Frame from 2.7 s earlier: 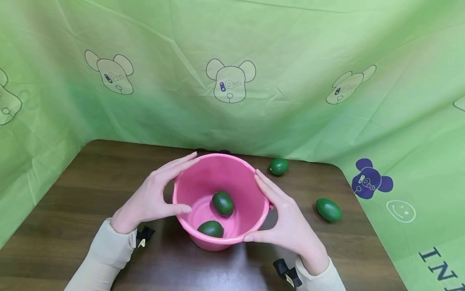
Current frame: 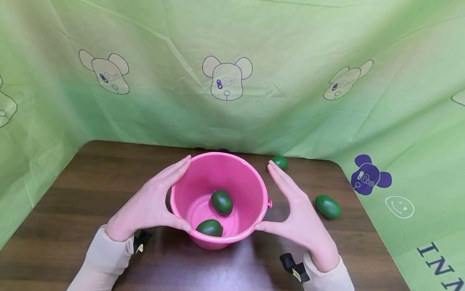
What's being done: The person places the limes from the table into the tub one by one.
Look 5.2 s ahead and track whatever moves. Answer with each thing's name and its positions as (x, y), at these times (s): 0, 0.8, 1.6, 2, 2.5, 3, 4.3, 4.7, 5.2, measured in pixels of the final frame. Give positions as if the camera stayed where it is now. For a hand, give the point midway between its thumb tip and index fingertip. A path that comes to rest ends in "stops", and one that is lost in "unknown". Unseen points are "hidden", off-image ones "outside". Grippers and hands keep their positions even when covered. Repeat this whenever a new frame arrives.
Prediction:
green lime: (328, 207) (328, 207) (328, 207) (328, 207) (328, 207) (328, 207) (325, 201) (322, 201) (320, 201)
right hand: (273, 197) (309, 174) (338, 168) (348, 170) (341, 177) (338, 186) (334, 198) (329, 199) (328, 198)

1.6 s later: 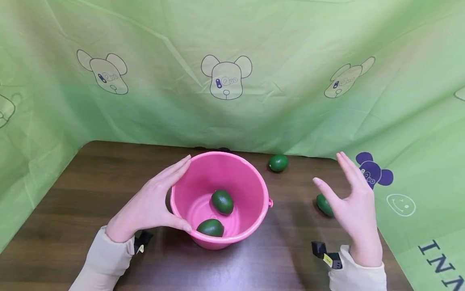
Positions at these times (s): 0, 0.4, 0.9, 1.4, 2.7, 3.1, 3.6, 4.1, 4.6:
green lime: (325, 205) (325, 205) (325, 205) (325, 205) (325, 202) (323, 202) (321, 201) (320, 194) (315, 186)
right hand: (339, 168) (349, 169) (342, 176) (339, 185) (335, 197) (330, 197) (329, 197) (327, 190) (323, 183)

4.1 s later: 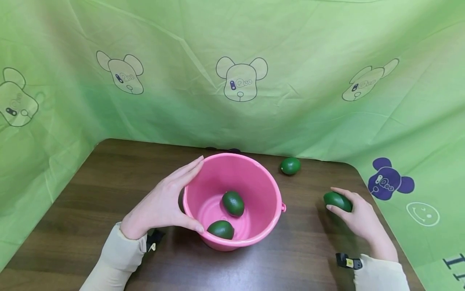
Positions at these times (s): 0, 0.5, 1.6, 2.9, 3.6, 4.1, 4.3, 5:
green lime: (338, 202) (334, 195) (329, 191) (320, 189) (312, 188) (306, 187) (303, 187) (298, 187)
right hand: (342, 196) (338, 188) (333, 185) (326, 183) (318, 183) (312, 183) (309, 183) (304, 184)

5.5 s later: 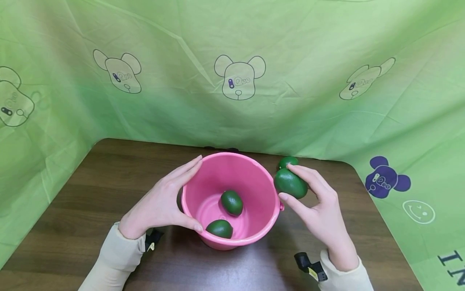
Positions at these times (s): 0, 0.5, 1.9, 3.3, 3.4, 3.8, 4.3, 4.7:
green lime: (291, 184) (285, 184) (273, 185) (264, 191) (263, 191) (260, 194) (257, 194) (231, 220)
right hand: (296, 182) (291, 183) (278, 184) (270, 193) (269, 194) (266, 196) (263, 196) (262, 197)

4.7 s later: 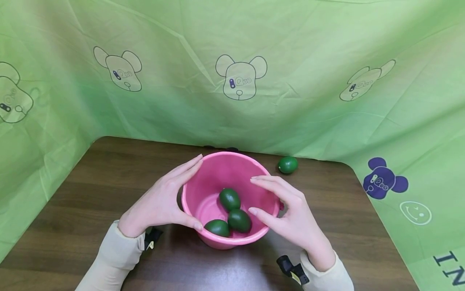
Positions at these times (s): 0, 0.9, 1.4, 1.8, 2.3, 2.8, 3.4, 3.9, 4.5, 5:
right hand: (262, 197) (265, 195) (271, 191) (274, 188) (279, 184) (283, 180) (290, 174) (293, 172) (296, 170) (298, 169)

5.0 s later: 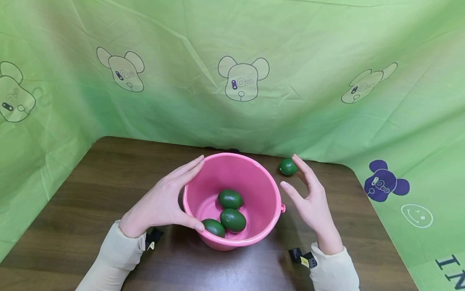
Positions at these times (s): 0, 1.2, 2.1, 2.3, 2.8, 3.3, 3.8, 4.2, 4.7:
right hand: (300, 171) (303, 169) (305, 167) (305, 165) (304, 164) (304, 164) (305, 161) (305, 158) (307, 155)

